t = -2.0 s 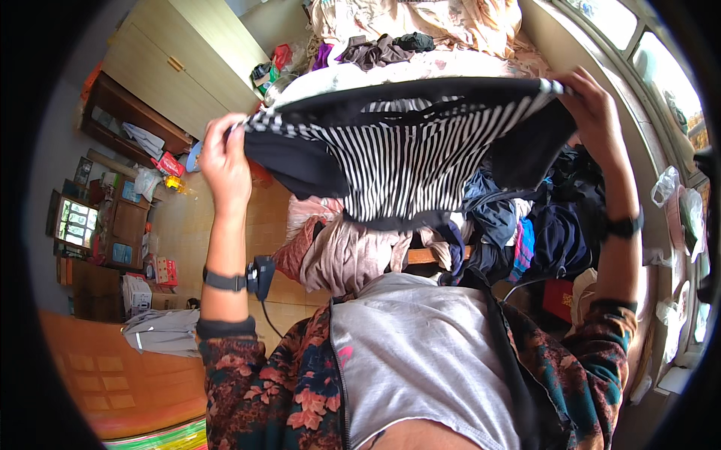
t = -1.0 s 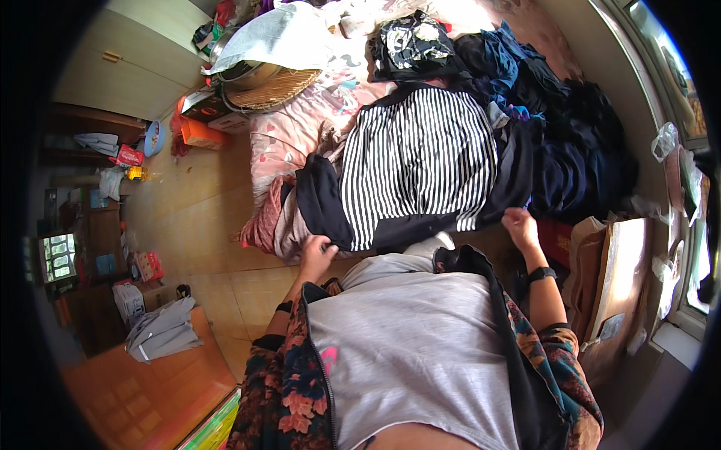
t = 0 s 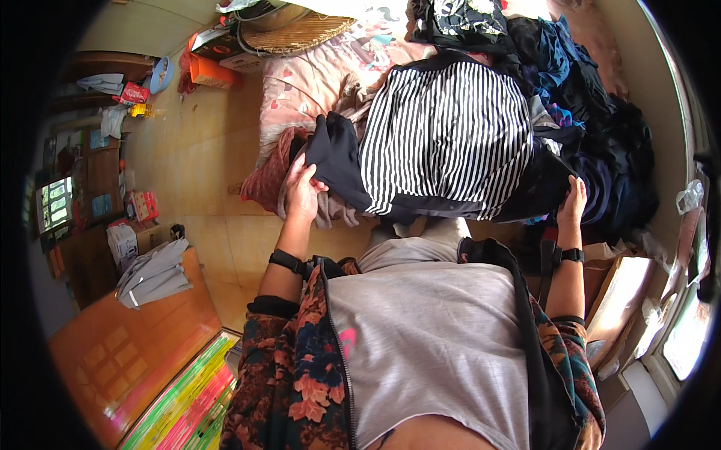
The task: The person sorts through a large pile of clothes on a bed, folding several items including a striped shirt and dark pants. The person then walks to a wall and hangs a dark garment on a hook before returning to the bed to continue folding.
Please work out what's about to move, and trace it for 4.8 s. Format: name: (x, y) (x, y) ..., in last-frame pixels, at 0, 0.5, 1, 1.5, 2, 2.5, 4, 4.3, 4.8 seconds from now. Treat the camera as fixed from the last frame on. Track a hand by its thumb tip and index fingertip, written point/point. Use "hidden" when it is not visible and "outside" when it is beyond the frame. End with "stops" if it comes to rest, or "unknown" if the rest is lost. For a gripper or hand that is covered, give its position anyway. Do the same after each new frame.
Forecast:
black and white striped shirt: (445, 141) (440, 137) (448, 137) (446, 136) (448, 145) (445, 154) (406, 116) (390, 132) (414, 158)
left hand: (314, 166)/(310, 153) (321, 171)/(319, 150) (379, 202)/(379, 189) (393, 199)/(384, 205) (370, 204)/(375, 193) (339, 200)/(339, 194) (383, 150)/(380, 140) (376, 169)/(384, 158) (397, 180)/(405, 169)
right hand: (572, 176)/(572, 178) (470, 204)/(467, 193) (499, 214)/(505, 206) (487, 213)/(492, 214) (516, 233)/(512, 222) (535, 226)/(527, 222) (427, 130)/(424, 106) (393, 187)/(392, 147) (433, 174)/(425, 159)

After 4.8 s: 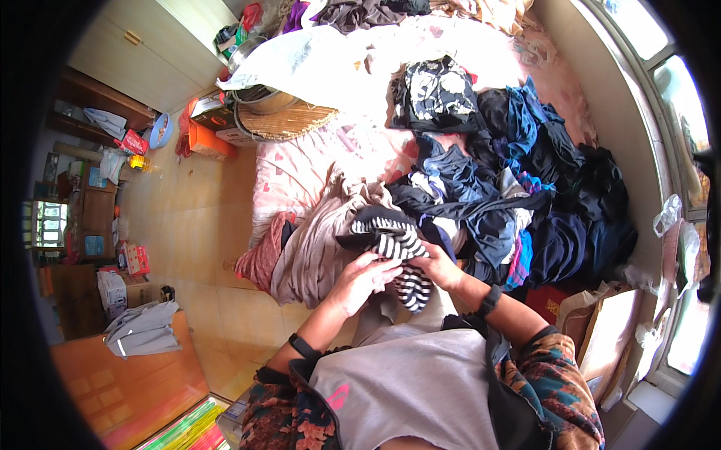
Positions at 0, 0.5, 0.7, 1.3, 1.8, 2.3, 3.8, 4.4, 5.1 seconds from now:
black and white striped shirt: (394, 245) (456, 134) (455, 63) (435, 97) stops
white garment with navy trim: (428, 186) (428, 186) (428, 186) (428, 186) (427, 189) (472, 164) (344, 303) (314, 289) (314, 259)
black pants: (467, 208) (467, 208) (467, 208) (467, 208) (467, 208) (467, 208) (467, 208) (451, 223) (453, 215)
left hand: (378, 268)/(385, 257) (304, 299)/(307, 292) (298, 322)/(299, 317) (323, 343)/(323, 336) (322, 330)/(323, 324) (301, 338)/(302, 332) (322, 317)/(328, 282) (236, 297)/(233, 275) (286, 310)/(282, 296)
right hand: (410, 260)/(403, 246) (471, 125)/(456, 123) (479, 63)/(469, 61) (448, 190)/(447, 184) (428, 212)/(428, 203) (518, 171)/(507, 165) (389, 303)/(380, 280) (458, 241)/(459, 224) (479, 248)/(477, 240)

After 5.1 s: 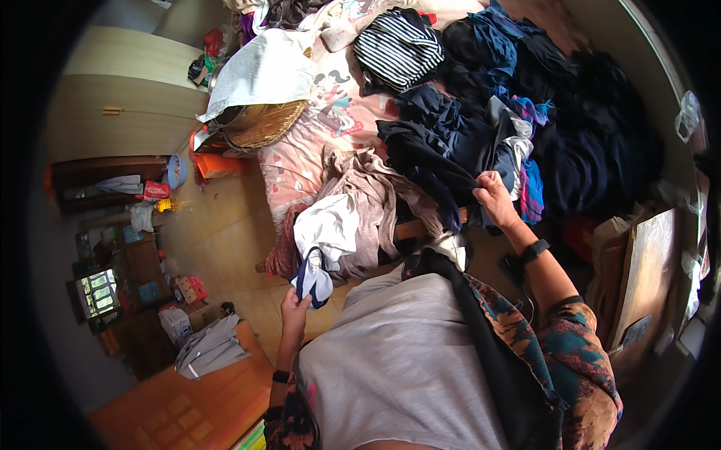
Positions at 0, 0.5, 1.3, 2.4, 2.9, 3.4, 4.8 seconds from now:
white garment with navy trim: (322, 242) (319, 239) (295, 229) (341, 230) stops
black pants: (439, 163) (474, 172) (475, 166) (369, 222) (339, 222) (329, 224) (217, 232)
left hand: (308, 295)/(302, 283) (292, 265)/(287, 253) (224, 244)/(217, 229) (325, 209)/(342, 201) (244, 270)/(257, 268) (237, 352)/(236, 324) (138, 426)/(126, 417)
right hand: (478, 190)/(475, 183) (547, 204)/(530, 193) (524, 184)/(539, 163) (394, 285)/(380, 270) (392, 239)/(386, 214) (290, 245)/(288, 223) unknown

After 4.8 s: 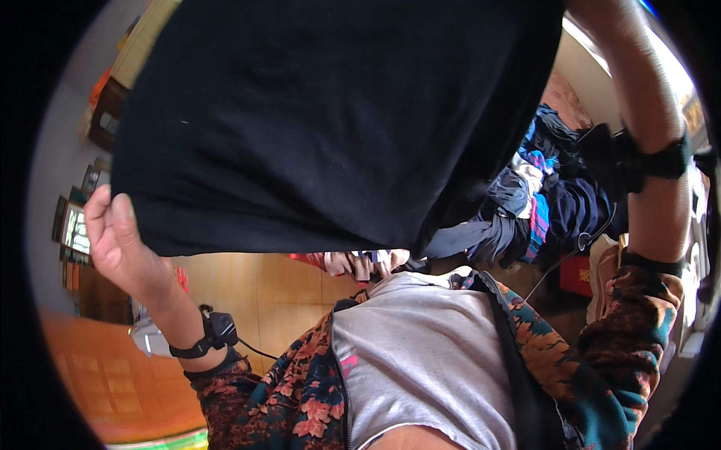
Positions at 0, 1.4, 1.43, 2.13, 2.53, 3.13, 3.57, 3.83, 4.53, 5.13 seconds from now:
black pants: (332, 129) (354, 271) (357, 282) (273, 287) (223, 357) (308, 263) (410, 225) (419, 212) (465, 173) (430, 182)
left hand: (118, 201)/(112, 184) (321, 273)/(324, 265) (325, 275)/(329, 268) (153, 337)/(147, 317) (81, 389)/(75, 376) (259, 288)/(241, 262) (381, 262)/(347, 220) (370, 201)/(337, 165) (414, 187)/(437, 180) (393, 194)/(409, 180)
right hand: outside (364, 235)/(360, 228) (355, 269)/(353, 257) (474, 195)/(465, 189) (471, 181)/(463, 181) (474, 193)/(464, 190) (492, 229)/(457, 209) (501, 250)/(471, 248) (462, 158)/(444, 151) (450, 150)/(436, 145)

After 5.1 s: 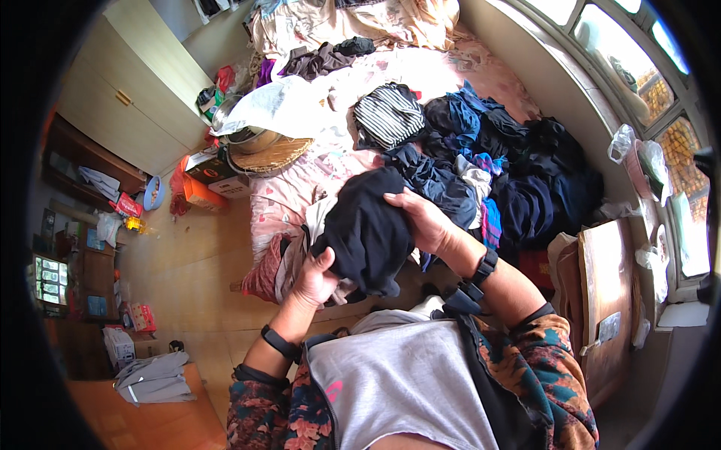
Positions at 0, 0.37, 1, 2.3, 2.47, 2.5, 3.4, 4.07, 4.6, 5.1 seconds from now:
black pants: (366, 231) (368, 230) (358, 273) (354, 219) (353, 245) (357, 263) (370, 235) (337, 254) (370, 279) (504, 176)
left hand: (328, 252)/(345, 225) (323, 261)/(343, 233) (337, 287)/(345, 271) (306, 215)/(301, 204) (289, 296)/(279, 281) (287, 324)/(276, 307) (358, 297)/(362, 281) (308, 278)/(316, 259) (296, 265)/(312, 269) (310, 259)/(318, 261)
right hand: (385, 194)/(370, 186) (383, 226)/(365, 220) (379, 273)/(373, 268) (380, 210)/(374, 189) (385, 293)/(370, 269) (390, 318)/(372, 295) (363, 212)/(358, 197) (382, 295)/(368, 255) (411, 286)/(402, 267) (526, 168)/(524, 168)

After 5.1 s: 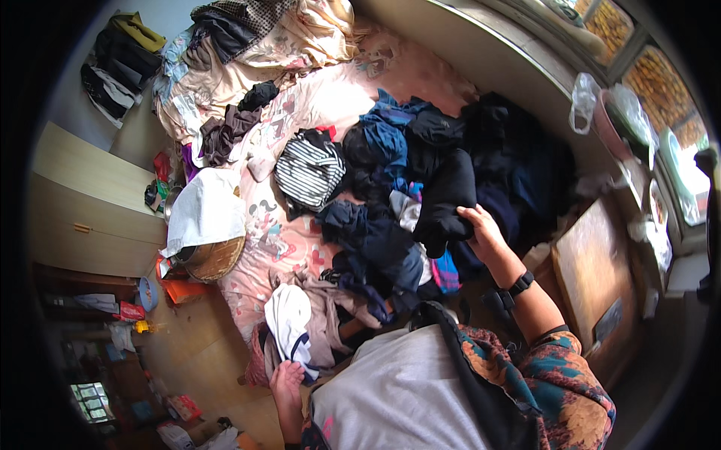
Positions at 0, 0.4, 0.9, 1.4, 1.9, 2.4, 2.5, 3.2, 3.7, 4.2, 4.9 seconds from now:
black pants: (447, 202) (441, 97) (434, 95) (434, 95) (434, 95) (434, 95) (434, 95) (434, 95) (434, 95) (434, 95) hidden
navy blue garment: (498, 214) (498, 214) (498, 214) (474, 229) (501, 226) (469, 330) (421, 379) (362, 343) (308, 399) outside outside
left hand: (279, 366)/(287, 363) (297, 365)/(303, 362) (307, 374)/(313, 373) (301, 368)/(307, 364) (291, 380)/(297, 376) (296, 356)/(295, 346) (318, 346)/(305, 321) (271, 351)/(279, 330) outside/(224, 443) unknown
right hand: (461, 209)/(460, 205) (456, 81)/(452, 81) (467, 169)/(469, 164) (470, 220)/(473, 221) (556, 225)/(547, 217) (545, 351)/(529, 349) (495, 417)/(473, 413) (432, 262)/(430, 262) (420, 254)/(419, 258) (354, 269)/(356, 270) (282, 332)/(285, 331)

